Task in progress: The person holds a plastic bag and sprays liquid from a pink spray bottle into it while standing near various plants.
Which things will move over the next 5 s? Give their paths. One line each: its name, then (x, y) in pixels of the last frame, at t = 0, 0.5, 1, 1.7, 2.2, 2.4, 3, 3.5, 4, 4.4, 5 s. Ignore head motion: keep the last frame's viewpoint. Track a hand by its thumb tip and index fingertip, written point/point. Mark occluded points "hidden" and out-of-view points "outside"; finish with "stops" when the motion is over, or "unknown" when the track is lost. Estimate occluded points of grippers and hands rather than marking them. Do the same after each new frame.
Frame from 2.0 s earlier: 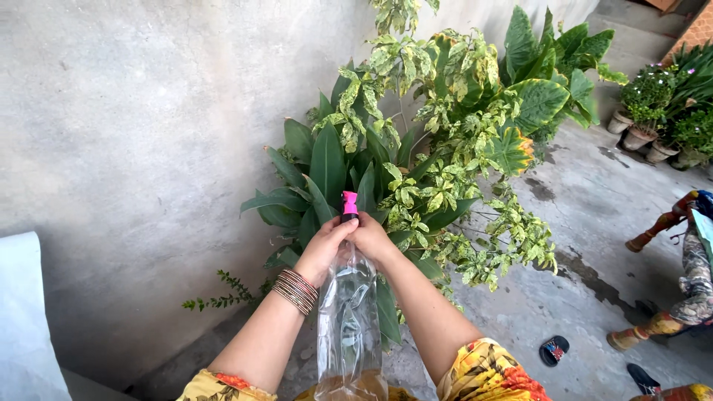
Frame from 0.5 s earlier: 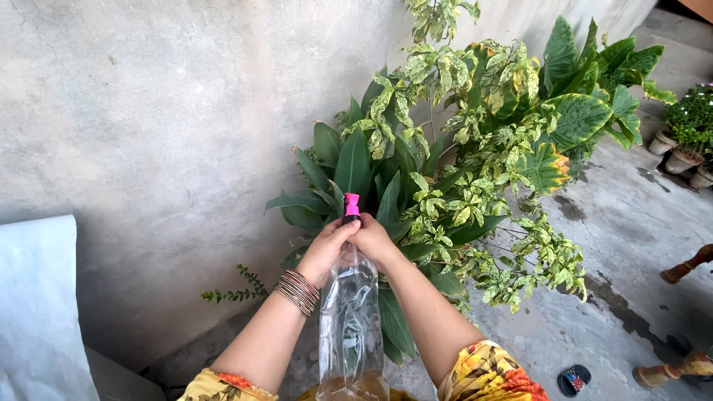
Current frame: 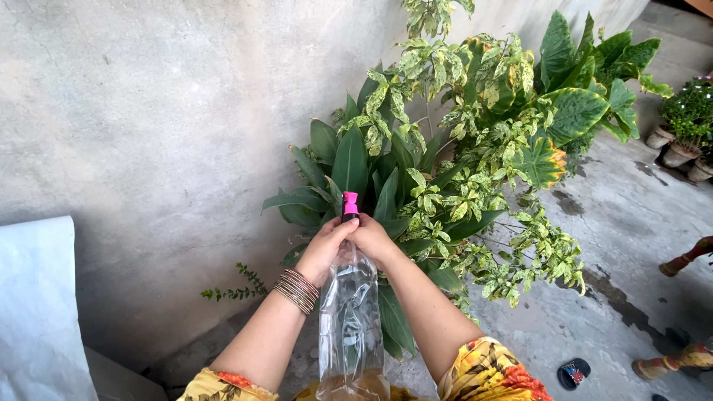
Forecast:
clear plastic spray bottle with pink nozzle: (350, 303) (352, 304) (357, 311) (370, 310) (401, 299) (410, 296) (417, 289) (415, 287) (413, 291) (413, 296) (415, 301)
left hand: (354, 219)/(356, 219) (356, 221)/(357, 220) (365, 228)/(370, 225) (382, 227)/(387, 226) (411, 218)/(412, 217) (419, 216)/(415, 214) (421, 211)/(413, 207) (418, 208)/(403, 203) (414, 212)/(404, 210) (413, 216)/(405, 214) (411, 222)/(403, 220)
right hand: (341, 230)/(341, 220) (343, 231)/(347, 221) (352, 236)/(359, 227) (368, 235)/(368, 226) (392, 227)/(393, 218) (399, 227)/(396, 216) (400, 223)/(397, 214) (398, 221)/(394, 209) (391, 225)/(384, 218) (390, 228)/(385, 217) (389, 234)/(381, 228)

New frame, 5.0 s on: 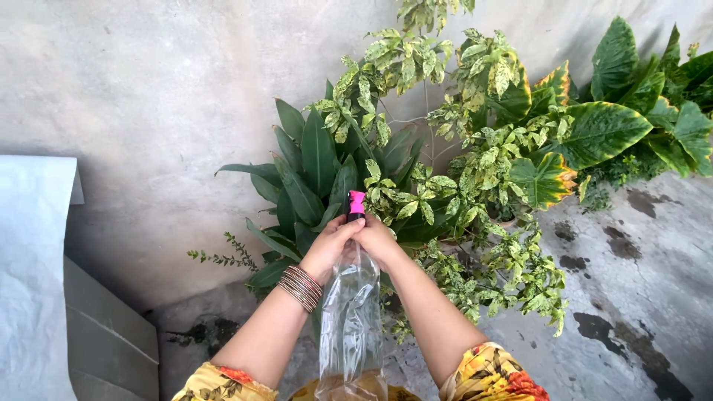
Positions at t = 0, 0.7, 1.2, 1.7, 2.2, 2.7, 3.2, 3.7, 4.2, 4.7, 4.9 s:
clear plastic spray bottle with pink nozzle: (352, 302) (332, 302) (315, 297) (305, 294) (298, 291) (299, 297) (315, 294) (329, 283) (334, 270) stops
left hand: (359, 220)/(362, 217) (333, 218)/(336, 217) (315, 214)/(324, 215) (308, 211)/(315, 210) (305, 209)/(314, 207) (308, 214)/(318, 213) (329, 213)/(335, 207) (345, 203)/(351, 197) (341, 185)/(341, 181) (335, 186)/(337, 183) (334, 183)/(334, 178)
right hand: (346, 229)/(345, 221) (320, 228)/(320, 220) (308, 225)/(311, 213) (302, 221)/(305, 213) (303, 219)/(311, 209) (304, 223)/(309, 215) (322, 220)/(331, 208) (335, 210)/(337, 203) (330, 195)/(333, 185) (323, 198)/(322, 189) (324, 194)/(326, 184)

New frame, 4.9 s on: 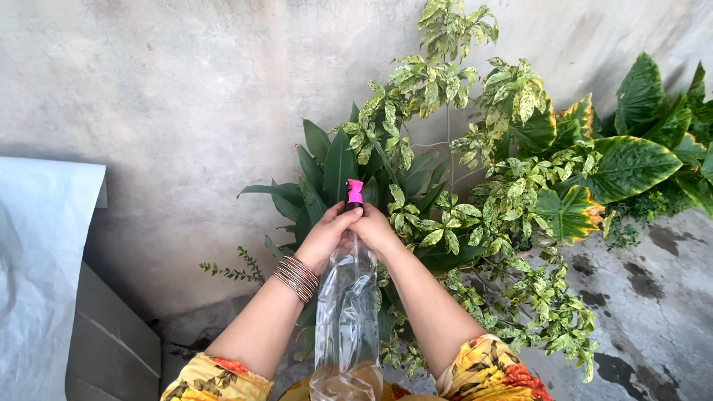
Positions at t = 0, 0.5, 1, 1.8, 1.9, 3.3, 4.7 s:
clear plastic spray bottle with pink nozzle: (349, 294) (334, 280) (329, 281) (317, 278) (317, 277) (306, 271) (320, 289)
left hand: (357, 209)/(355, 203) (352, 197)/(360, 196) (353, 198)/(363, 196) (343, 197)/(354, 191) (341, 195)/(352, 189) (326, 191)/(337, 184) (348, 212)/(360, 204)
right hand: (344, 219)/(346, 208) (343, 205)/(348, 198) (349, 206)/(357, 200) (340, 205)/(349, 195) (339, 203)/(347, 193) (325, 200)/(334, 191) (345, 216)/(359, 211)

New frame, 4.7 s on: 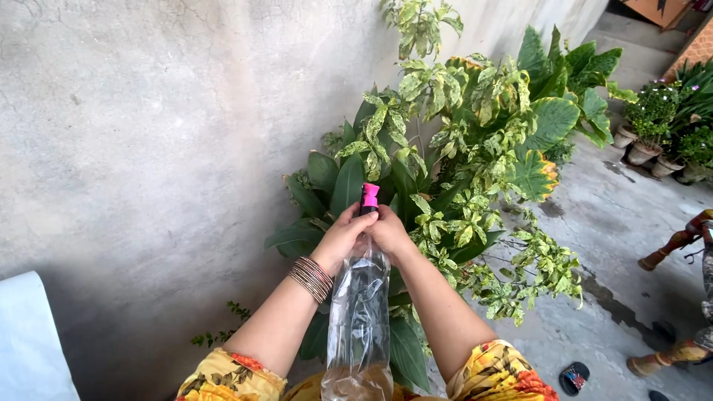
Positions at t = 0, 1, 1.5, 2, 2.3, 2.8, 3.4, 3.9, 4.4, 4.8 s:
clear plastic spray bottle with pink nozzle: (361, 296) (363, 306) (360, 310) (353, 318) (345, 320) (339, 325) (338, 328) (342, 328) (356, 329) (360, 337)
left hand: (372, 214)/(367, 204) (373, 223)/(364, 217) (368, 226)/(368, 224) (349, 233)/(346, 230) (338, 236)/(334, 234) (326, 244)/(322, 241) (321, 247)/(309, 240) (324, 246)/(313, 241) (345, 247)/(340, 244) (349, 253)/(341, 250)
right hand: (357, 220)/(363, 211) (359, 230)/(364, 220) (352, 233)/(353, 224) (333, 244)/(330, 234) (323, 249)/(317, 241) (310, 259)/(303, 247) (304, 259)/(301, 245) (309, 258)/(301, 251) (327, 258)/(323, 249) (330, 264)/(323, 257)

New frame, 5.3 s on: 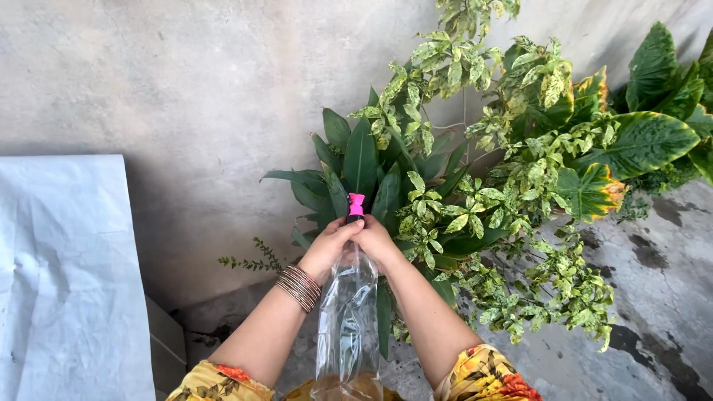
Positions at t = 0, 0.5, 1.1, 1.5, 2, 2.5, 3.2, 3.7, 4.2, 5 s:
clear plastic spray bottle with pink nozzle: (350, 303) (357, 307) (343, 320) (336, 334) (333, 345) (326, 355) (316, 362) (313, 368) (313, 374) (339, 378)
left hand: (360, 221)/(363, 222) (369, 224)/(374, 228) (356, 239)/(357, 240) (351, 250)/(359, 251) (351, 259)/(362, 258) (346, 268)/(356, 266) (335, 275)/(345, 273) (332, 278)/(342, 276) (332, 284)/(344, 284) (369, 291)/(378, 294)
right hand: (345, 229)/(348, 220) (356, 233)/(353, 229) (344, 247)/(346, 237) (341, 256)/(341, 249) (341, 263)/(346, 256) (336, 272)/(339, 263) (327, 277)/(329, 268) (325, 282)/(328, 272) (324, 286)/(325, 281) (360, 290)/(363, 283)

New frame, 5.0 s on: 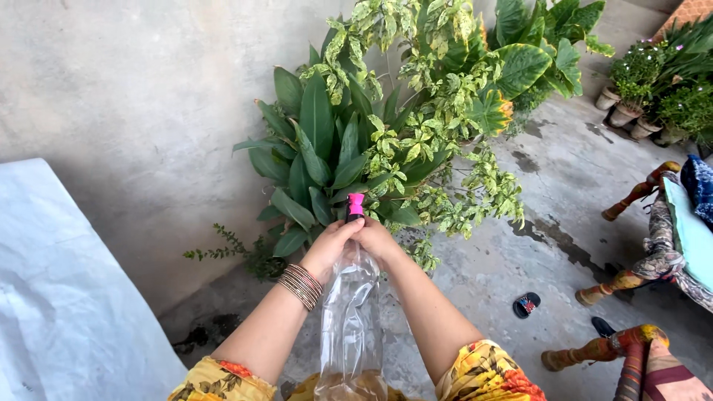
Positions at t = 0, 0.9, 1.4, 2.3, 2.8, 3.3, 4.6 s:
clear plastic spray bottle with pink nozzle: (351, 303) (384, 282) (400, 276) (407, 274) (411, 274) (416, 271) (403, 263)
left hand: (359, 220)/(363, 225) (380, 205)/(382, 209) (384, 203)/(383, 206) (392, 201)/(389, 204) (399, 200)/(394, 204) (407, 195)/(402, 200) (394, 190)/(388, 195)
right hand: (345, 229)/(344, 225) (362, 218)/(357, 215) (365, 219)/(359, 219) (372, 217)/(366, 213) (379, 215)/(373, 214) (387, 210)/(381, 208) (373, 205)/(368, 201)

